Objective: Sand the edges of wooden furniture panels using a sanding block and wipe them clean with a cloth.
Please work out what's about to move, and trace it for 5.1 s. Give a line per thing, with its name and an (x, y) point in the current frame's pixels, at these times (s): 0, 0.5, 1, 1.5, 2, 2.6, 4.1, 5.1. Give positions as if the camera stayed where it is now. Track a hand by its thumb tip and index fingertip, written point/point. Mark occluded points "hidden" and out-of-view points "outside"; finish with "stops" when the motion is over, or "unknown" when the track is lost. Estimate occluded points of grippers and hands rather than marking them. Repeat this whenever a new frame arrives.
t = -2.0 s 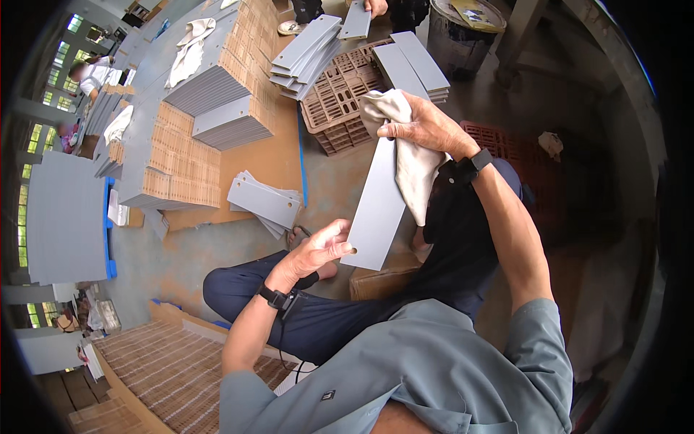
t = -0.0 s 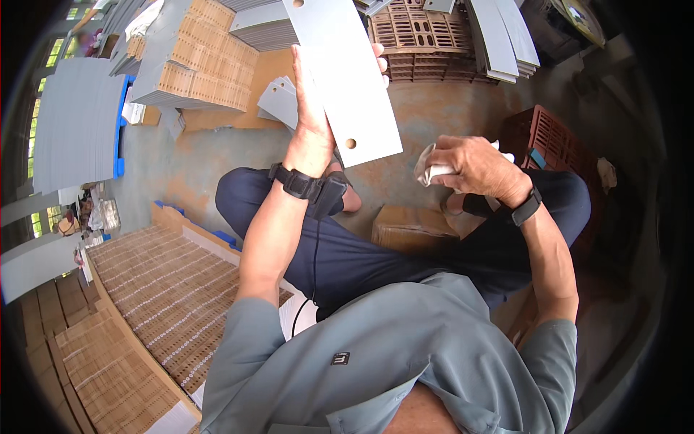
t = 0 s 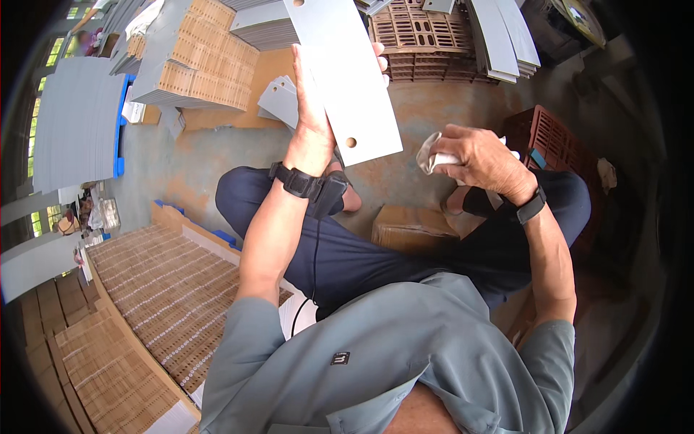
grey wooden panel with two holes: (345, 73) (348, 73) (408, 116) (368, 92) (385, 134) (391, 122) (404, 112) (399, 123)
white cloth: (439, 156) (408, 116) (421, 51) (345, 154) (408, 82) (386, 82) (453, 285) (453, 285)
blue sanding block: hidden hidden (585, 207) (585, 207) (585, 207) hidden (580, 191) (600, 35)
left hand: (289, 47)/(363, 36) (299, 53)/(367, 43) (376, 83)/(422, 90) (356, 84)/(401, 87) (364, 94)/(403, 97) (361, 87)/(412, 97) (386, 80)/(423, 85) (384, 102)/(412, 118)
right hand: (443, 170)/(435, 155) (426, 150)/(412, 117) (439, 76)/(426, 47) (386, 177)/(363, 159) (421, 75)/(414, 47) (415, 114)/(394, 90) (573, 195)/(582, 188) (594, 32)/(599, 36)

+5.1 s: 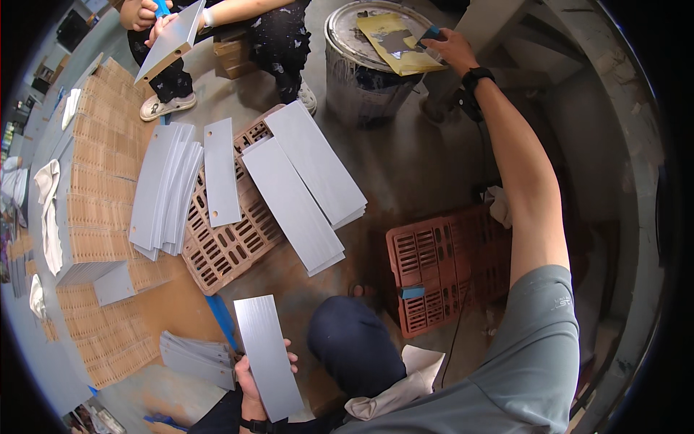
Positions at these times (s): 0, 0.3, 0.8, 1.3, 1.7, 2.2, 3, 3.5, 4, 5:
grey wooden panel with two holes: (268, 359) (268, 354) (272, 354) (273, 352) (261, 355) (227, 365) (220, 394) (223, 383) (244, 388) (261, 388)
blue sanding block: (432, 36) (431, 38) (431, 38) (437, 36) (445, 20) (339, 138) (182, 318) (184, 308) (172, 357) (180, 371)
left hand: (245, 356)/(276, 336) (243, 348)/(273, 332) (249, 347)/(277, 330) (250, 347)/(280, 329) (234, 347)/(269, 330) (192, 373)/(242, 334) (220, 398)/(196, 373) (213, 381)/(205, 363) (239, 389)/(234, 371) (255, 388)/(254, 371)
right hand: (423, 42)/(430, 39) (423, 44)/(428, 38) (424, 42)/(432, 37) (427, 38)/(437, 34) (440, 22)/(437, 25) (355, 135)/(316, 149) (187, 326)/(182, 317) (188, 315)/(185, 309) (190, 369)/(162, 351) (201, 374)/(171, 359)

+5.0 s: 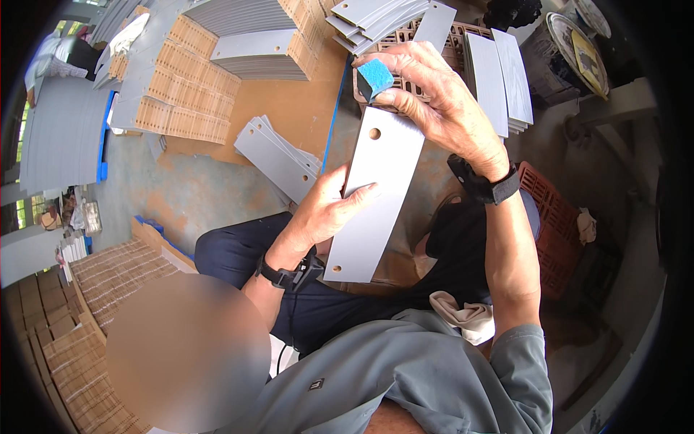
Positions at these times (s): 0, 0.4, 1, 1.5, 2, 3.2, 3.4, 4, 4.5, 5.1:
grey wooden panel with two holes: (374, 195) (375, 195) (375, 197) (303, 150) (252, 135) (199, 160) stops
blue sanding block: (374, 79) (377, 74) (382, 81) (450, 36) (433, 58) (344, 186) (342, 185) (337, 181) (336, 183) (322, 170)
left hand: (377, 187)/(379, 175) (377, 187)/(378, 175) (376, 188)/(378, 175) (288, 128)/(300, 119) (215, 118)/(249, 89) (164, 165)/(179, 126) (166, 166)/(179, 128) (168, 166)/(180, 129) (169, 165)/(181, 130) (166, 167)/(174, 131)
right hand: (381, 105)/(370, 67) (385, 97)/(374, 60) (404, 90)/(379, 71) (448, 52)/(454, 31) (431, 74)/(430, 51) (334, 209)/(349, 172) (331, 208)/(347, 170) (323, 203)/(343, 168) (324, 202)/(343, 169) (334, 192)/(329, 160)

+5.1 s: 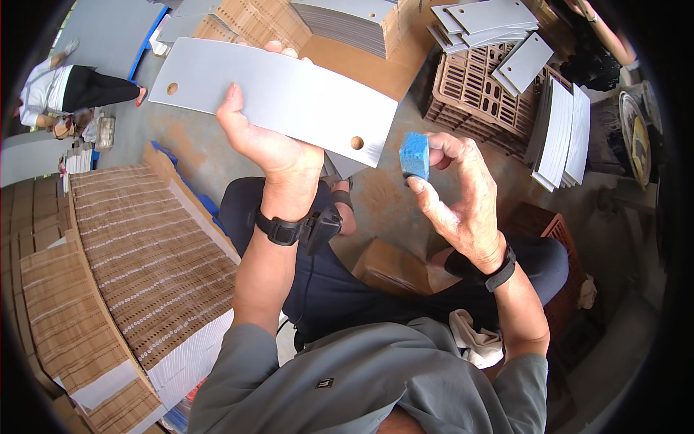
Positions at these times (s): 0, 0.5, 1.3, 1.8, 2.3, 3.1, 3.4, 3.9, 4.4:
grey wooden panel with two holes: (275, 94) (286, 91) (316, 90) (333, 91) (335, 95) (356, 110) (356, 99) (305, 125) (293, 128)
blue sanding block: (414, 156) (397, 210) (455, 129) (440, 125) (434, 129) (507, 91) (507, 93) (468, 126) (412, 205)
left hand: (232, 89)/(254, 51) (242, 86)/(264, 43) (286, 85)/(312, 37) (321, 88)/(337, 41) (321, 89)/(336, 46) (316, 71)/(362, 54) (306, 67)/(340, 62) (297, 72)/(339, 53) (283, 71)/(314, 51)
right hand: (416, 182)/(428, 150) (414, 218)/(406, 188) (458, 157)/(476, 127) (443, 149)/(462, 120) (440, 150)/(459, 120) (503, 106)/(517, 98) (503, 110)/(517, 99) (467, 148)/(468, 120) (403, 236)/(420, 193)

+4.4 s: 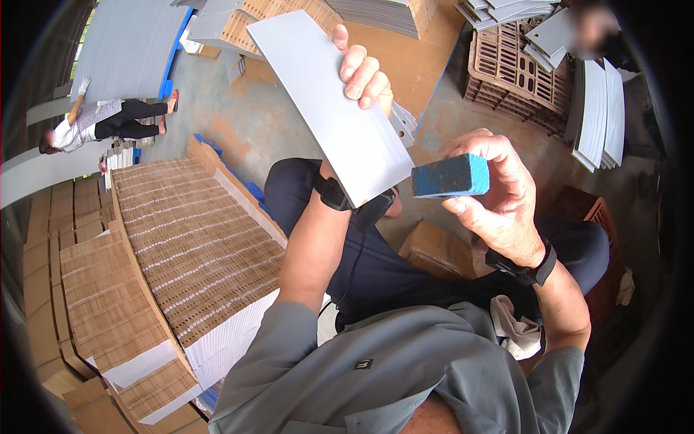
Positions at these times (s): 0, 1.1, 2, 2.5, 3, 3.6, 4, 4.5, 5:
grey wooden panel with two holes: (331, 106) (315, 108) (316, 109) (313, 103) (306, 103) (314, 108) (317, 109) (315, 106) (317, 102)
blue sanding block: (450, 177) (429, 218) (432, 208) (439, 207) (424, 191) (406, 196) (402, 271) (415, 193) (408, 251)
left hand: (316, 54)/(342, 33) (288, 58)/(311, 36) (287, 60)/(314, 35) (291, 61)/(317, 34) (294, 61)/(327, 34) (304, 51)/(331, 41) (301, 58)/(340, 36) (308, 59)/(340, 31) (305, 56)/(340, 38)
right hand: (442, 208)/(457, 164) (428, 233)/(438, 196) (432, 224)/(434, 191) (449, 225)/(436, 193) (446, 208)/(441, 181) (423, 217)/(420, 190) (420, 278)/(408, 257) (431, 211)/(427, 185) (428, 261)/(411, 233)

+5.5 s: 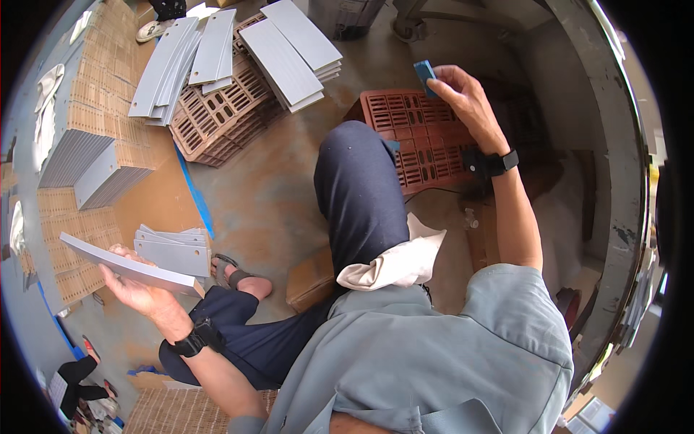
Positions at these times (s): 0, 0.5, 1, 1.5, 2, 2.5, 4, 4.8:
grey wooden panel with two holes: (130, 267) (156, 253) (158, 262) (146, 274) (141, 300) (141, 307) (150, 271) (149, 257)
white cloth: (395, 260) (395, 260) (395, 260) (381, 272) (331, 221) (284, 193) (302, 179) (312, 203)
blue sanding block: (426, 78) (441, 154) (425, 159) hidden hidden hidden hidden hidden
left hand: (104, 265)/(113, 252) (120, 246)/(129, 224) (125, 246)/(137, 225) (124, 248)/(138, 214) (123, 248)/(142, 205) (125, 244)/(151, 198) (190, 257)/(182, 238) (272, 119)/(247, 114)
right hand: (430, 89)/(430, 80) (437, 159)/(445, 153) (429, 161)/(441, 153) (376, 303)/(354, 278) (319, 231)/(297, 219) (249, 198)/(233, 192) (266, 170)/(264, 156) (286, 203)/(274, 189)

